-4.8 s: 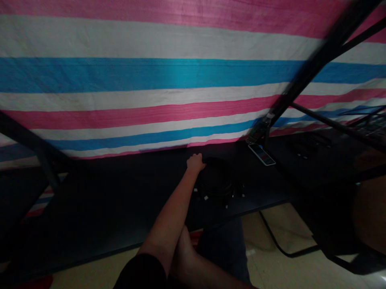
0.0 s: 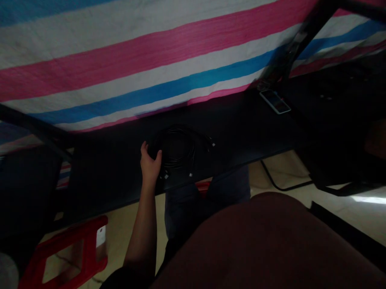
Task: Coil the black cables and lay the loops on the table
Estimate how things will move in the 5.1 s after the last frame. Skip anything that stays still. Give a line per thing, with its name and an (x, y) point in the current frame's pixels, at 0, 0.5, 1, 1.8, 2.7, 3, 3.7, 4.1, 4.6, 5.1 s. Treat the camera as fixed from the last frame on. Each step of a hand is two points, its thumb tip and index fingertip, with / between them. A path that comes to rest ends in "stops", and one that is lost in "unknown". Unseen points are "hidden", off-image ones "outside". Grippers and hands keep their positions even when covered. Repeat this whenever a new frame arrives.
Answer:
bundle of coiled black cables: (177, 149) (177, 149) (172, 150) (161, 155) stops
left hand: (162, 152)/(148, 141) (158, 153)/(149, 145) (158, 159)/(153, 151) (123, 165)/(121, 162) (129, 163)/(129, 162) (131, 162)/(124, 164) (135, 160)/(128, 160) (135, 162)/(131, 161) (150, 150)/(141, 138) (144, 146)/(144, 141)

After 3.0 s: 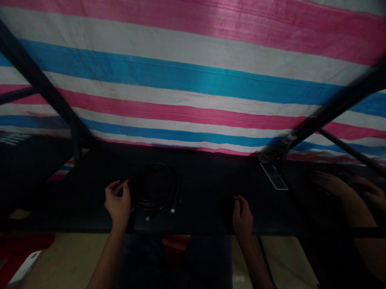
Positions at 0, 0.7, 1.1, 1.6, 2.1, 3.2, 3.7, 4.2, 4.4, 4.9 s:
bundle of coiled black cables: (156, 187) (156, 187) (156, 187) (158, 188) (158, 188) (156, 188) (150, 187) (138, 185) stops
left hand: (127, 184)/(119, 182) (131, 184)/(125, 180) (130, 185)/(127, 182) (149, 178)/(147, 164) (146, 172)/(147, 168) (136, 189)/(128, 198) (124, 185)/(126, 184) (122, 189)/(118, 179) (115, 186)/(110, 177) (132, 170)/(131, 168)
right hand: (237, 203)/(237, 197) (238, 201)/(243, 197) (237, 202)/(239, 200) (176, 178)/(181, 171) (172, 174)/(171, 168) (179, 201)/(176, 196) (170, 194)/(175, 181) (152, 188)/(158, 176) (160, 186)/(164, 176) (182, 189)/(180, 186)

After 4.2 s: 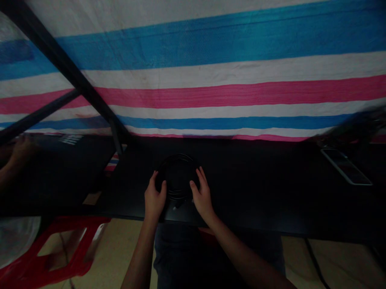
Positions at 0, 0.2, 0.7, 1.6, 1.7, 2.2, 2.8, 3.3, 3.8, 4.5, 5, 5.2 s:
bundle of coiled black cables: (178, 177) (177, 176) (176, 176) (174, 177) (174, 177) (175, 176) (184, 184) stops
black cable: hidden hidden hidden hidden hidden (178, 174) (195, 186) (196, 167) (190, 172) (182, 172) stops
left hand: (164, 180)/(158, 171) (157, 178)/(151, 169) (168, 162)/(167, 160) (166, 161)/(165, 156) (165, 163)/(163, 158) (162, 157)/(161, 156) (191, 169)/(190, 160) (187, 149)/(180, 150) (180, 155)/(176, 151) (171, 155)/(167, 157) (172, 151)/(164, 153) (171, 152)/(162, 153)
right hand: (192, 180)/(196, 168) (201, 178)/(202, 167) (225, 181)/(221, 177) (226, 182)/(220, 180) (226, 182)/(220, 181) (224, 183)/(219, 182) (212, 181)/(210, 159) (211, 160)/(202, 165) (207, 168)/(205, 164) (202, 163)/(199, 158) (204, 165)/(198, 160) (204, 168)/(198, 164)

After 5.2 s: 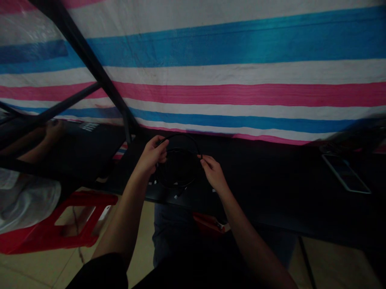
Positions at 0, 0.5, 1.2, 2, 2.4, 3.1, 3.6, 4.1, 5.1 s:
black cable: (181, 158) (178, 160) (176, 160) (180, 166) (182, 164) (181, 165) (173, 147) (199, 159) (230, 200)
left hand: (171, 141)/(164, 142) (169, 145)/(161, 145) (159, 148)/(159, 142) (168, 151)/(168, 151) (168, 154)/(166, 149) (155, 145)/(157, 146) (149, 131)/(146, 139) (171, 156)/(168, 155) (175, 167)/(172, 177)
right hand: (201, 160)/(196, 156) (195, 161)/(196, 161) (197, 156)/(197, 154) (193, 151)/(190, 149) (201, 152)/(200, 150) (205, 155)/(204, 153) (210, 154)/(202, 153) (222, 148)/(215, 152) (256, 185)/(249, 191)

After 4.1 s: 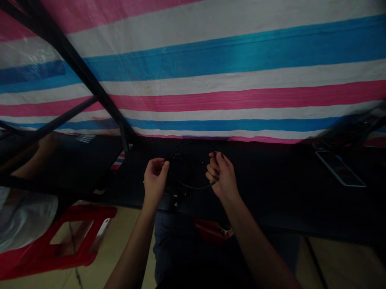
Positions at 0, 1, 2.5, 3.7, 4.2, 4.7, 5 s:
black cable: (194, 165) (228, 204) (179, 218) (240, 200) (236, 182) (238, 164) (227, 163)
left hand: (167, 163)/(164, 162) (173, 174)/(170, 184) (177, 171)/(179, 176) (183, 184)/(182, 173) (232, 177)/(231, 179) (233, 149)/(216, 155) (214, 151)/(203, 159)
right hand: (215, 152)/(209, 156) (252, 186)/(246, 193) (169, 229)/(171, 229) (247, 202)/(242, 201) (243, 179)/(246, 181) (270, 186)/(261, 197) (279, 185)/(259, 183)

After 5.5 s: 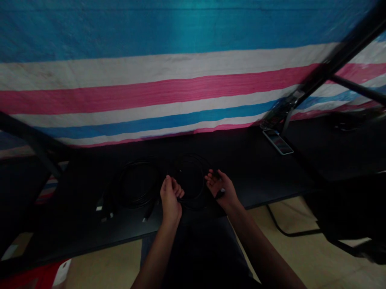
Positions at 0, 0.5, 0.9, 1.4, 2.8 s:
black cable: (191, 181) (194, 186) (194, 194) (194, 196) (191, 203)
left hand: (171, 174)/(175, 182) (168, 180)/(170, 177) (176, 178)/(176, 181) (174, 180)/(176, 185) (178, 183)/(180, 191)
right hand: (218, 169)/(212, 172) (219, 169)/(218, 172) (222, 177)/(227, 185) (220, 181)/(229, 189) (199, 182)/(206, 189)

